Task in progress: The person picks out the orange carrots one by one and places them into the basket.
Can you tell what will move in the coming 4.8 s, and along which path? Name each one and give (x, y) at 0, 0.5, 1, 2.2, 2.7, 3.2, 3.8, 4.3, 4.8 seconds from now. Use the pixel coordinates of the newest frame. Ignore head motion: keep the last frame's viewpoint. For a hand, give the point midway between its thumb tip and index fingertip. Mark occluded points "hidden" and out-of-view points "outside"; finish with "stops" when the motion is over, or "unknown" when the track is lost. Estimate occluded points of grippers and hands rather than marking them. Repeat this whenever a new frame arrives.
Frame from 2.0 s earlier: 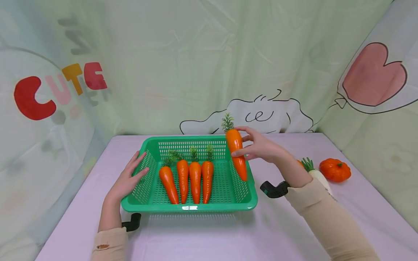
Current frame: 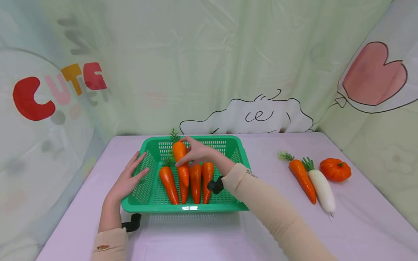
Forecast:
orange carrot with green top: (182, 162) (178, 169) (175, 175) (172, 179) stops
right hand: (188, 152) (182, 161) (181, 165) (183, 158) (190, 150) (201, 145) (225, 139) (252, 136) (276, 138)

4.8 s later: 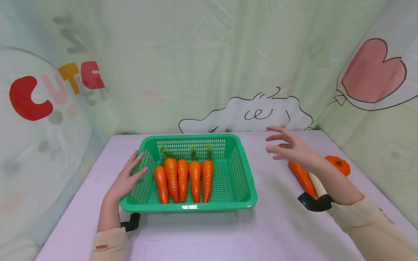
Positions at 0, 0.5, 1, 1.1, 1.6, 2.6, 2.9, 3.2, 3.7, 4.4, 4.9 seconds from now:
orange carrot with green top: (302, 178) (302, 178) (302, 178) (302, 178) (302, 178) (299, 179) (295, 179) (291, 178) (289, 178) (291, 171) (288, 163)
right hand: (275, 137) (295, 139) (308, 141) (311, 142) (315, 149) (307, 161) (300, 163) (297, 166) (297, 167) (300, 158) (297, 150)

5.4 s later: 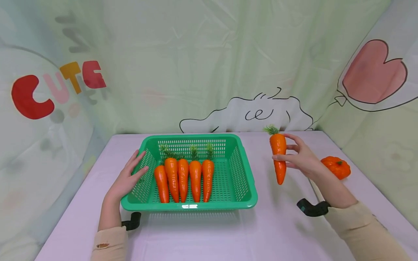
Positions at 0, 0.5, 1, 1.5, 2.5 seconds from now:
orange carrot with green top: (279, 157) (260, 150) (241, 149) (225, 149) hidden
right hand: (288, 143) (268, 137) (249, 135) (232, 138) unknown

